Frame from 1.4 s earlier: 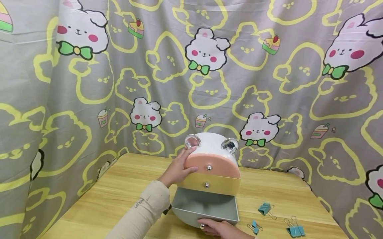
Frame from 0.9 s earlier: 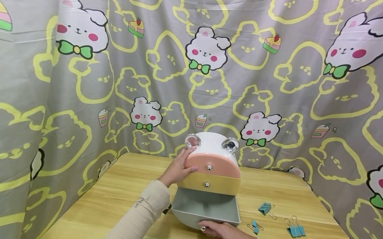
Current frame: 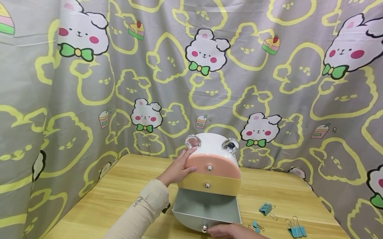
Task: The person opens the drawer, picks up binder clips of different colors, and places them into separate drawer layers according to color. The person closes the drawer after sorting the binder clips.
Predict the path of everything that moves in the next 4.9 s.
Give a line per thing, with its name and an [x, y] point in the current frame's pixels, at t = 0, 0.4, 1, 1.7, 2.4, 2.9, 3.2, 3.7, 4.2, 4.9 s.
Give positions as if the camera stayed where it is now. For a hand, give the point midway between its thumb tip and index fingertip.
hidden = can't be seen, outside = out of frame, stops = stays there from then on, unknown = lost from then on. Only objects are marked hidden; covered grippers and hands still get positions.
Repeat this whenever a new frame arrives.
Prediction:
small teal binder clip: [256, 225] [256, 225] [256, 225] [256, 225] [257, 225] [257, 225] [258, 225] [261, 225] [264, 224] [263, 220]
right hand: outside outside [252, 230] [255, 228] [253, 232] [255, 233] [255, 233] [257, 232] [259, 230] [258, 223]

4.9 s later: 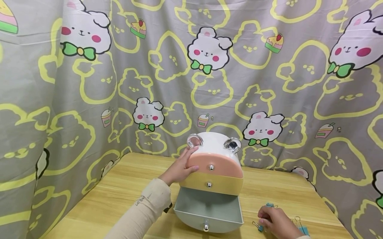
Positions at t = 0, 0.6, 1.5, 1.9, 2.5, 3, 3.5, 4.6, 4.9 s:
small teal binder clip: [264, 220] [262, 217] [259, 213] [257, 210] [254, 207] [252, 206] [248, 206] [241, 206] [241, 206]
right hand: [260, 223] [258, 221] [256, 217] [253, 213] [251, 210] [247, 209] [245, 209] [240, 210] [239, 210]

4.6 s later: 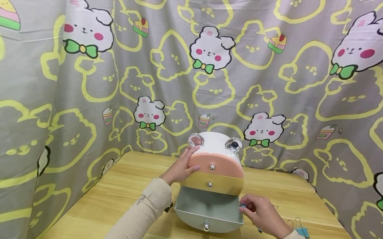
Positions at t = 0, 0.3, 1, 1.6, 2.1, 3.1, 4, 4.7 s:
right hand: [240, 210] [239, 210] [238, 210] [240, 210] [246, 211] [252, 215] [253, 225] [255, 228]

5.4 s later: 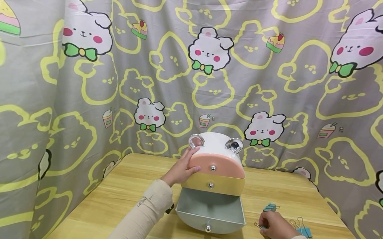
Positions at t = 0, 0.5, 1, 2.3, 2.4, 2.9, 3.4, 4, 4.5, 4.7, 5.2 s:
small teal binder clip: [262, 227] [262, 226] [262, 224] [260, 220] [260, 220] [258, 218] [256, 215] [254, 211] [252, 210] [251, 208] [248, 207]
right hand: [260, 231] [260, 230] [260, 229] [259, 225] [258, 225] [257, 223] [255, 219] [252, 216] [250, 214] [248, 212] [247, 211]

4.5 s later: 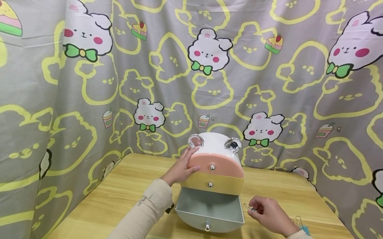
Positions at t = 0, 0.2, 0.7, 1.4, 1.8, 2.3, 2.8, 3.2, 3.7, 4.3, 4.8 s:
small teal binder clip: [251, 208] [249, 207] [247, 206] [242, 206] [239, 206] [237, 206] [235, 205] [232, 205] [225, 217] hidden hidden
right hand: [249, 212] [247, 211] [245, 210] [240, 210] [238, 210] [236, 210] [233, 209] [231, 209] [231, 208] [240, 208] [254, 211]

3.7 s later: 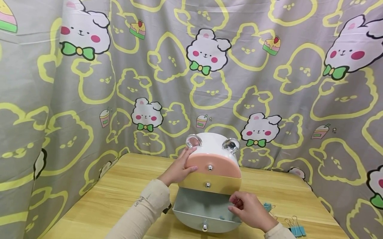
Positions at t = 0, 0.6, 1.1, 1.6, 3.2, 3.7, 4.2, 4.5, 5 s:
large teal binder clip: [296, 230] [296, 230] [296, 230] hidden hidden [291, 225] [287, 222] [284, 219] [278, 214]
right hand: [228, 208] [238, 208] [252, 211] [268, 215] unknown

